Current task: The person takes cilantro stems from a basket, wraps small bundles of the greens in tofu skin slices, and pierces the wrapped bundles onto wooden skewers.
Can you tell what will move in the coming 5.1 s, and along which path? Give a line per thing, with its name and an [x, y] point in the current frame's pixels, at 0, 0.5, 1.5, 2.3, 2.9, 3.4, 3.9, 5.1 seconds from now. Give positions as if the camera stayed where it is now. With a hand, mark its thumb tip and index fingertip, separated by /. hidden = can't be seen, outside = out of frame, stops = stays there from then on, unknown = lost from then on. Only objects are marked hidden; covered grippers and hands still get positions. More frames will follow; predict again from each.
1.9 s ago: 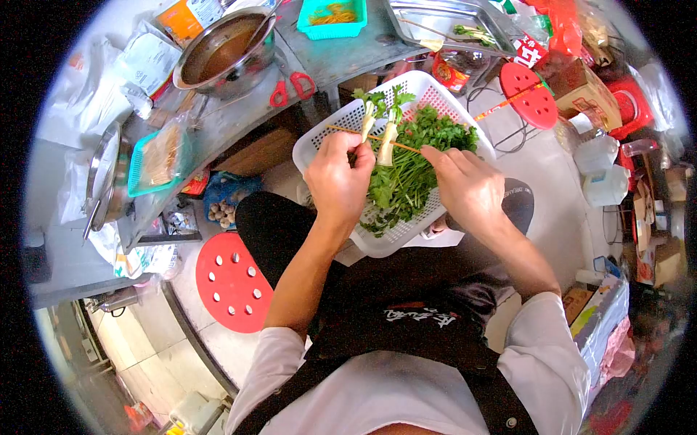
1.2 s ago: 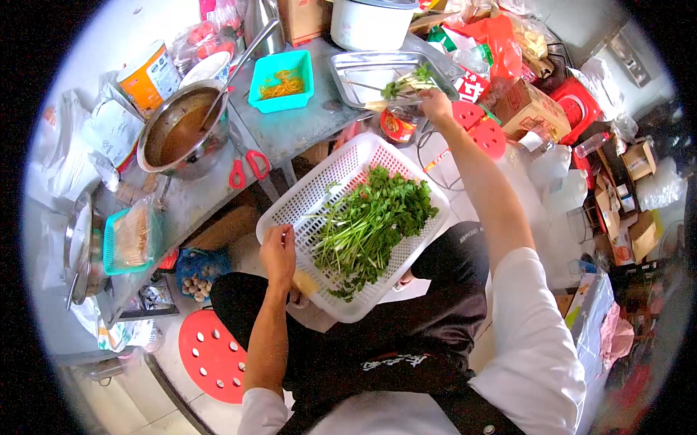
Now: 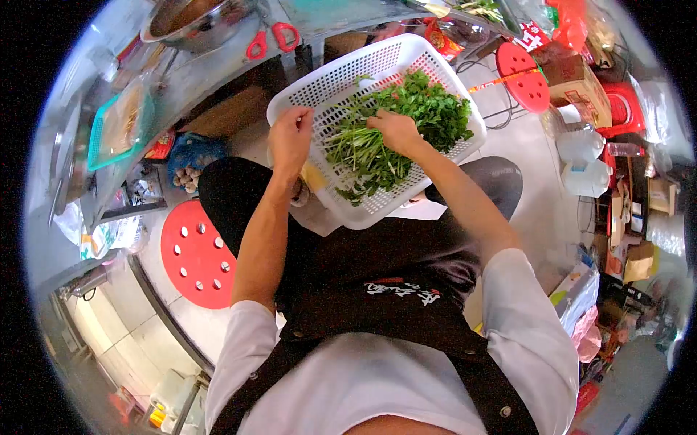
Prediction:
small bunch of cilantro: hidden hidden [394, 119] [455, 73] [487, 49] [427, 92] [410, 98] [413, 100]
left hand: [310, 114]/[307, 112] [311, 116]/[309, 114] [356, 169]/[353, 157] [356, 152]/[352, 144] [395, 153]/[392, 139] [399, 89]/[412, 87] [391, 84]/[400, 83] [403, 89]/[408, 81]
right hand: [382, 130]/[376, 128] [374, 143]/[369, 140] [390, 125]/[387, 120] [446, 76]/[444, 72] [538, 40]/[533, 34] [418, 95]/[419, 91] [424, 116]/[425, 98] [432, 108]/[427, 113]

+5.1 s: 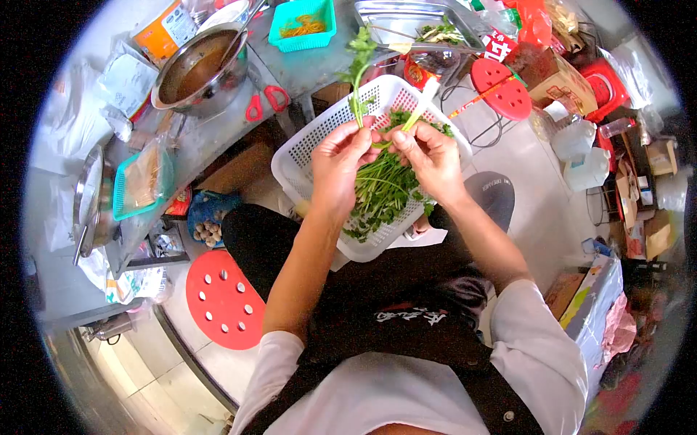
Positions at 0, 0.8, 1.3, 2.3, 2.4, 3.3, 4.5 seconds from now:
small bunch of cilantro: [378, 136] [393, 97] [414, 94] [381, 117] [380, 114] [382, 141] [338, 144]
left hand: [367, 129]/[372, 121] [385, 108]/[393, 108] [409, 114]/[413, 108] [372, 121]/[377, 124] [375, 118]/[380, 120] [381, 140]/[388, 144] [339, 155]/[348, 151]
right hand: [394, 139]/[393, 144] [397, 138]/[407, 139] [406, 138]/[417, 135] [415, 95]/[411, 107] [418, 94]/[410, 105] [387, 131]/[377, 127] [355, 124]/[334, 121]

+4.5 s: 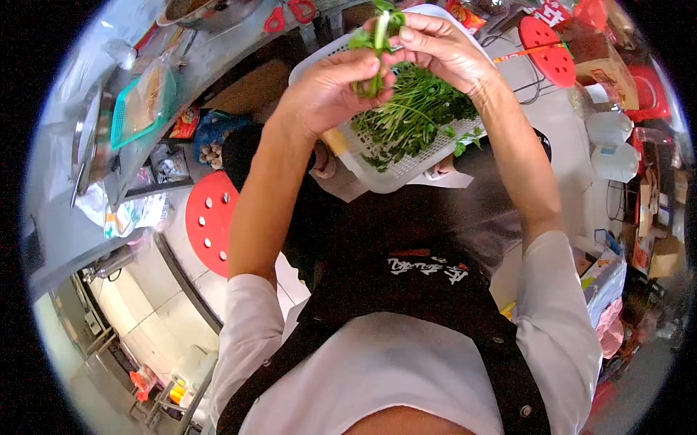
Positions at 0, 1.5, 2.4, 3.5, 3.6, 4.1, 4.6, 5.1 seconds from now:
small bunch of cilantro: [377, 49] [327, 73] [359, 52] [361, 46] [361, 47] [392, 84] [393, 71] [393, 54]
tofu skin slice: hidden [371, 78] [364, 76] [372, 61] [375, 63] [382, 110] [392, 89] [393, 70]
left hand: [377, 62]/[388, 59] [328, 76]/[334, 76] [365, 70]/[366, 61] [351, 47]/[365, 49] [350, 51]/[362, 53] [380, 87]/[399, 77] [374, 70]/[380, 64] [386, 64]/[381, 57]
right hand: [403, 29]/[375, 24] [373, 77]/[366, 71] [363, 68]/[380, 70] [373, 61]/[379, 64] [379, 65]/[384, 67] [393, 96]/[370, 66] [397, 75]/[390, 52] [399, 54]/[400, 44]

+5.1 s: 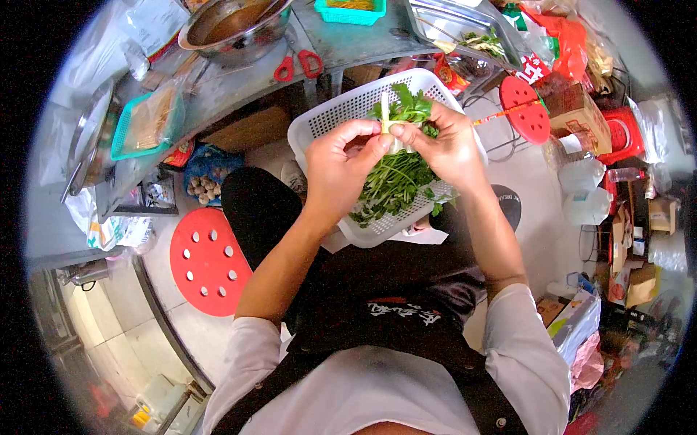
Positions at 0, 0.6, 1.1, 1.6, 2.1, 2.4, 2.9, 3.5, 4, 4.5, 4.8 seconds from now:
small bunch of cilantro: [392, 128] [389, 118] [392, 118] [397, 121] [403, 124] [404, 124] [407, 130] [414, 125] [414, 126] stops
tofu skin slice: [391, 142] [389, 129] [391, 124] [400, 135] [404, 136] [402, 134] [413, 141] [417, 142] [411, 137] [416, 145] [412, 141]
left hand: [387, 138]/[383, 131] [382, 129]/[382, 122] [397, 136]/[389, 127] [391, 133]/[387, 126] [392, 138]/[389, 131] [395, 137]/[388, 131] [398, 135]/[404, 135] [402, 144]/[407, 145] [406, 145]/[402, 131] [400, 146]/[410, 156] [405, 134]/[408, 135]
right hand: [396, 128]/[399, 119] [398, 126]/[406, 132] [398, 124]/[408, 129] [405, 124]/[401, 119] [405, 129]/[400, 123] [407, 127]/[416, 126] [413, 133]/[406, 126] [423, 129]/[412, 126] [420, 126]/[414, 126] [427, 131]/[414, 127] [417, 130]/[413, 126]

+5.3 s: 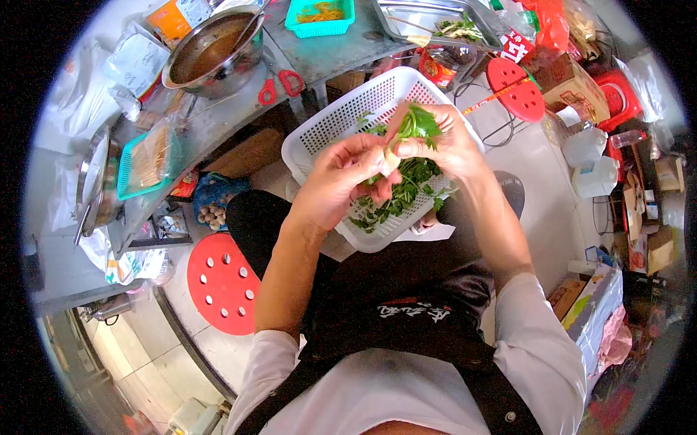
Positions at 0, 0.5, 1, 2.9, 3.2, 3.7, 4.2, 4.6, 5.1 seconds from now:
wooden skewer with wrapped cilantro bundles: [456, 30] [456, 30] [457, 27] hidden [384, 124] [376, 124] stops
small bunch of cilantro: [397, 147] [388, 131] [369, 117] [327, 102] [326, 103] [327, 105] [344, 105] stops
tofu skin slice: [389, 162] [380, 139] [366, 121] [324, 107] [324, 108] [326, 109] [342, 109] stops
left hand: [385, 152]/[393, 157] [378, 149]/[372, 141] [367, 127]/[366, 138] [325, 116]/[322, 116] [323, 117]/[320, 116] [321, 121]/[316, 118] [344, 121]/[337, 117] [349, 116]/[351, 119] [345, 114]/[348, 114]
right hand: [396, 151]/[392, 140] [386, 136]/[386, 125] [475, 42]/[477, 38] unknown

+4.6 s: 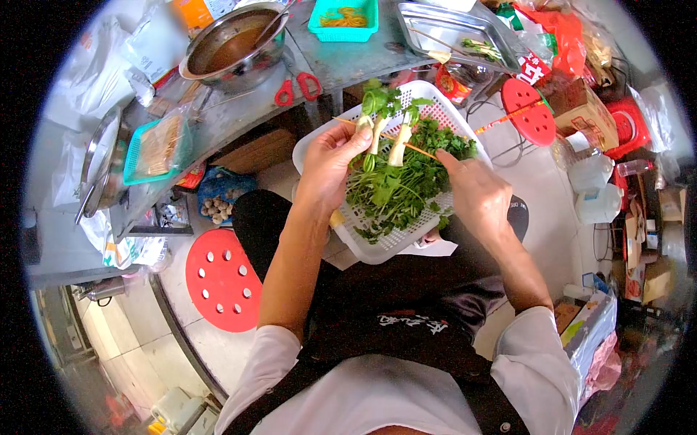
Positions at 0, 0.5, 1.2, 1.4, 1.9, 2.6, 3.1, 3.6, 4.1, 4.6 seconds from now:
wooden skewer with wrapped cilantro bundles: [394, 139] [394, 140] [449, 64] [485, 44] [476, 50] [476, 50] [476, 50] [476, 50] [476, 50] hidden
small bunch of cilantro: [365, 121] [362, 119] [423, 50] [469, 36] hidden hidden hidden hidden hidden hidden
tofu skin slice: [363, 124] [360, 124] [420, 53] hidden hidden hidden hidden hidden hidden hidden
pair of cilantro stems: hidden hidden hidden hidden hidden hidden hidden [403, 143] [432, 126] [399, 138]
left hand: [368, 130]/[369, 133] [364, 127]/[367, 127] [353, 132]/[357, 128] [350, 145]/[354, 143] [330, 147]/[336, 146] [314, 163]/[317, 158] [329, 165]/[332, 161] [333, 165]/[335, 162] [362, 158]/[362, 153] [399, 114]/[403, 115]
right hand: [461, 178]/[448, 153] [460, 181]/[447, 155] [486, 106]/[482, 95] [496, 72]/[493, 69] [482, 72]/[489, 66] [411, 164]/[411, 163] [401, 168]/[401, 167] [414, 149]/[413, 145] [431, 126]/[425, 126] [395, 138]/[395, 150]

